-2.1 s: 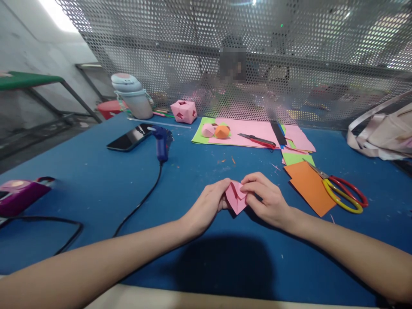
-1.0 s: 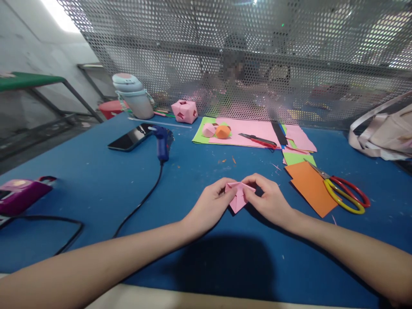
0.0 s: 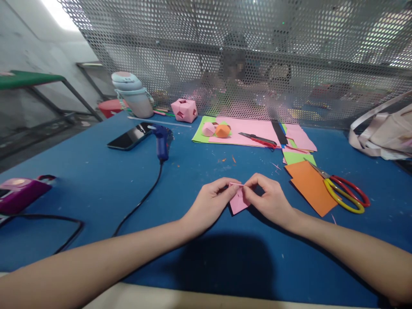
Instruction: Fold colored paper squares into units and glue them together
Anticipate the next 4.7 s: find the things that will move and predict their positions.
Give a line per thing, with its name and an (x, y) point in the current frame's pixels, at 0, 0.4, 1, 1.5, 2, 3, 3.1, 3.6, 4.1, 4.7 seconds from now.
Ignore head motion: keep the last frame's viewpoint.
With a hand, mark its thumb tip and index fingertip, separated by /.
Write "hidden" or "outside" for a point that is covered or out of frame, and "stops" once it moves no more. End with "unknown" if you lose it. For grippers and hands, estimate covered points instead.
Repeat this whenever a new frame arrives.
left hand: (239, 186)/(243, 188) (237, 185)/(242, 187) (240, 189)/(236, 194) (238, 188)/(231, 195) (239, 186)/(241, 186) (240, 187)/(241, 194) (240, 187)/(240, 195) (240, 192)/(239, 195) (235, 195)/(233, 193) (233, 196)/(235, 190)
right hand: (247, 188)/(247, 194) (246, 188)/(247, 195) (243, 190)/(242, 194) (246, 186)/(243, 189) (247, 185)/(242, 187) (246, 186)/(246, 193) (246, 186)/(246, 193) (244, 191)/(245, 196) (242, 192)/(247, 202) (242, 192)/(248, 202)

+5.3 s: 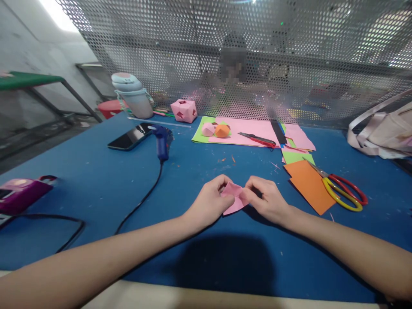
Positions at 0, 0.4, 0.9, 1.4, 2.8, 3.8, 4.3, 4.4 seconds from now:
folded pink paper unit: (234, 198) (237, 206) (233, 194) (234, 196) (235, 197) (213, 163) (208, 154) (207, 154)
green paper square: (297, 157) (297, 157) (297, 157) (297, 157) (297, 157) (297, 157) (290, 155) (289, 155)
left hand: (232, 196)/(235, 191) (236, 199)/(237, 191) (230, 191)/(233, 182) (235, 188)/(237, 185) (230, 194)/(236, 190) (214, 165)/(215, 155) (208, 162)/(204, 146) (208, 162)/(204, 147)
right hand: (243, 190)/(246, 198) (239, 193)/(238, 196) (242, 188)/(243, 193) (242, 186)/(243, 193) (242, 186)/(243, 195) (264, 169)/(262, 168) (286, 162)/(296, 163) (285, 161)/(295, 162)

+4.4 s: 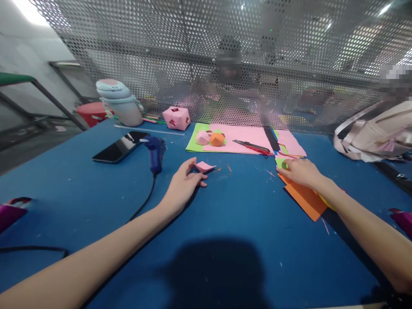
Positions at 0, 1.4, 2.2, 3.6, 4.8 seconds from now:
green paper square: (283, 163) (253, 193) (244, 189) (251, 216) (237, 185)
green paper square: hidden (252, 192) (244, 188) (253, 192) (300, 178)
left hand: (205, 174)/(200, 159) (204, 169)/(207, 166) (228, 189)/(229, 185) (240, 204)/(240, 193) (223, 183)/(223, 186)
right hand: (279, 169)/(288, 169) (252, 218)/(244, 208) (256, 201)/(252, 201) (258, 183)/(256, 187) (300, 167)/(292, 165)

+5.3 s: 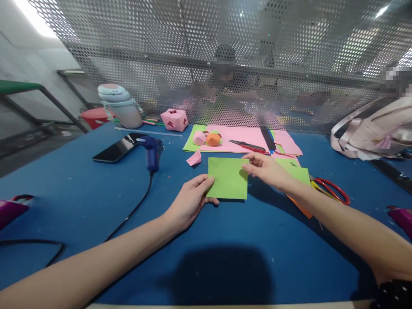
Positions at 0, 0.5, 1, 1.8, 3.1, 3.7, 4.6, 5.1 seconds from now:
green paper square: (227, 178) (223, 174) (233, 170) (229, 198) (228, 205) (227, 202) (226, 187) (234, 190)
left hand: (216, 179)/(219, 181) (212, 179)/(211, 178) (213, 176)/(216, 172) (212, 190)/(221, 185) (208, 205)/(210, 209) (218, 201)/(225, 194) (214, 188)/(207, 185) (215, 189)/(217, 186)
right hand: (245, 165)/(244, 163) (248, 183)/(235, 169) (246, 171)/(239, 168) (240, 193)/(235, 188) (248, 201)/(251, 207) (245, 192)/(249, 195) (242, 185)/(236, 174) (241, 186)/(237, 173)

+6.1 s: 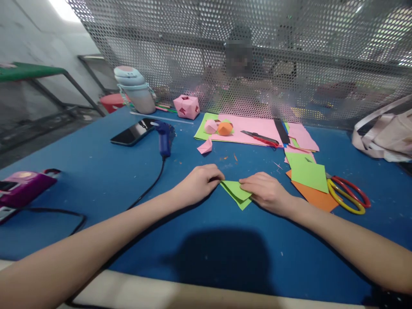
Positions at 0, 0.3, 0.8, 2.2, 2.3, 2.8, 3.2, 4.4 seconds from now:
left hand: (219, 180)/(225, 184) (217, 179)/(225, 183) (217, 179)/(224, 183) (216, 176)/(222, 178) (220, 180)/(228, 181) (238, 205)/(238, 200) (244, 208)/(240, 197) (241, 206)/(225, 192)
right hand: (250, 192)/(240, 189) (249, 192)/(240, 191) (247, 199)/(241, 197) (250, 207)/(243, 203) (250, 207)/(243, 203) (252, 211)/(242, 202) (250, 205)/(241, 195) (258, 204)/(264, 186)

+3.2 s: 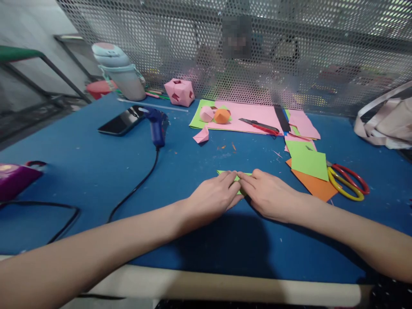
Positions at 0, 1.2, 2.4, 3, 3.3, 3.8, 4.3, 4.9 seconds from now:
green paper square: (238, 181) (242, 181) (243, 174) (235, 183) (238, 174) (241, 178) (244, 179) (246, 184)
left hand: (243, 197)/(239, 187) (240, 196)/(223, 182) (228, 180)/(234, 167) (226, 168)/(225, 152) (229, 171)/(226, 148) (227, 180)/(232, 151) (225, 181)/(238, 159) (226, 182)/(237, 180)
right hand: (250, 194)/(240, 184) (257, 193)/(264, 175) (254, 159)/(254, 168) (247, 173)/(247, 173) (250, 166)/(250, 163) (254, 171)/(255, 171) (256, 171)/(248, 166) (255, 174)/(245, 176)

